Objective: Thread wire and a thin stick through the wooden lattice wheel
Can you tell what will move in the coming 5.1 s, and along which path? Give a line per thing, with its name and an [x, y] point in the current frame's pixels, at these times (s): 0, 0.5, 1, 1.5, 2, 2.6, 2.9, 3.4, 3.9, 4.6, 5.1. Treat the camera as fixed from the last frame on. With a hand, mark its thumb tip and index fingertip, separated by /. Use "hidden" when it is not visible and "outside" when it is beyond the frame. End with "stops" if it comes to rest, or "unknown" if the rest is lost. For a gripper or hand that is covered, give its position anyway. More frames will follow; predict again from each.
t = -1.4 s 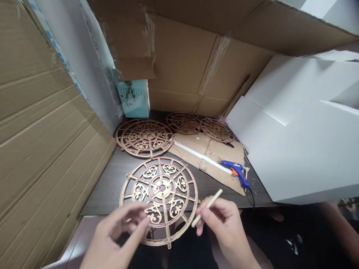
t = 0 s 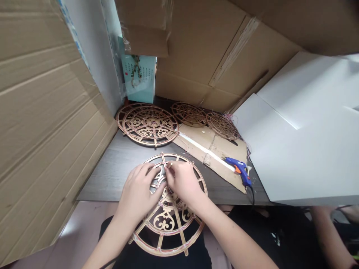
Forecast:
thin wooden stick: [170, 164] [173, 161] [171, 160] [176, 159] [170, 159] [175, 158] [171, 159] [174, 159] [174, 159] [175, 158] [190, 166]
left hand: [164, 182]/[161, 171] [164, 182]/[161, 170] [164, 182]/[162, 171] [164, 183]/[162, 171] [164, 182]/[163, 171] [164, 182]/[163, 171] [164, 183]/[163, 172] [164, 183]/[163, 172] [164, 183]/[163, 172] [163, 183]/[162, 172] [166, 183]/[161, 179]
right hand: [168, 170]/[165, 174] [168, 163]/[167, 168] [167, 163]/[167, 167] [167, 162]/[169, 165] [166, 166]/[166, 168] [167, 162]/[169, 166] [167, 165]/[168, 168] [163, 163]/[168, 166] [164, 165]/[170, 166] [165, 160]/[171, 165] [182, 167]/[183, 173]

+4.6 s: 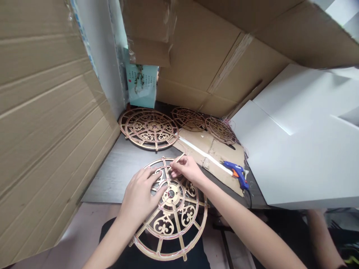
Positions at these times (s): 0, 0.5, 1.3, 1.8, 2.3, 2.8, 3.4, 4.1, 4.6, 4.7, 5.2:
round wooden lattice wheel: [170, 196] [176, 198] stops
thin wooden stick: [177, 161] [191, 168] [189, 170] stops
left hand: [165, 184]/[163, 174] [168, 185]/[163, 181] [167, 185]/[162, 182] [168, 186]/[163, 183] [167, 186]/[163, 182] [166, 185]/[163, 184] stops
right hand: [167, 163]/[172, 167] [183, 170]/[184, 176] [182, 172]/[183, 176] stops

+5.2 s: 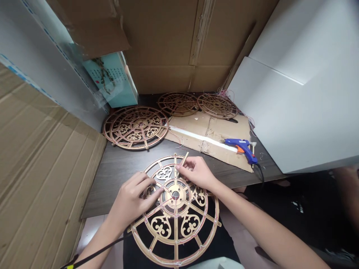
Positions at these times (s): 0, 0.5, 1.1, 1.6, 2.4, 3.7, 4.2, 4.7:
round wooden lattice wheel: [175, 197] [176, 196] [175, 197] [175, 196] [175, 197] [176, 199] [177, 200] [191, 193]
thin wooden stick: [182, 163] [182, 163] [182, 163] [183, 163] [182, 163] [182, 164] [182, 164] [179, 155]
left hand: [159, 191]/[157, 187] [161, 189]/[158, 186] [159, 189]/[156, 187] [161, 190]/[156, 186] [161, 191]/[156, 188] [164, 196]/[158, 190] [164, 194]/[156, 189] [166, 206]/[164, 196]

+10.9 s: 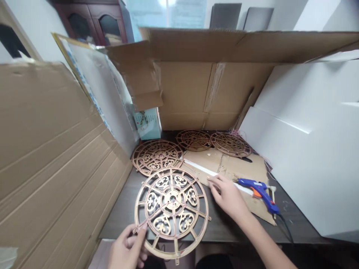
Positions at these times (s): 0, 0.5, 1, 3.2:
round wooden lattice wheel: [172, 203] [167, 193] [165, 193] [168, 193]
thin wooden stick: [212, 184] [201, 185] stops
right hand: [210, 186]/[205, 183] [160, 206]/[156, 206] [147, 210]/[147, 211] [135, 214]/[135, 209]

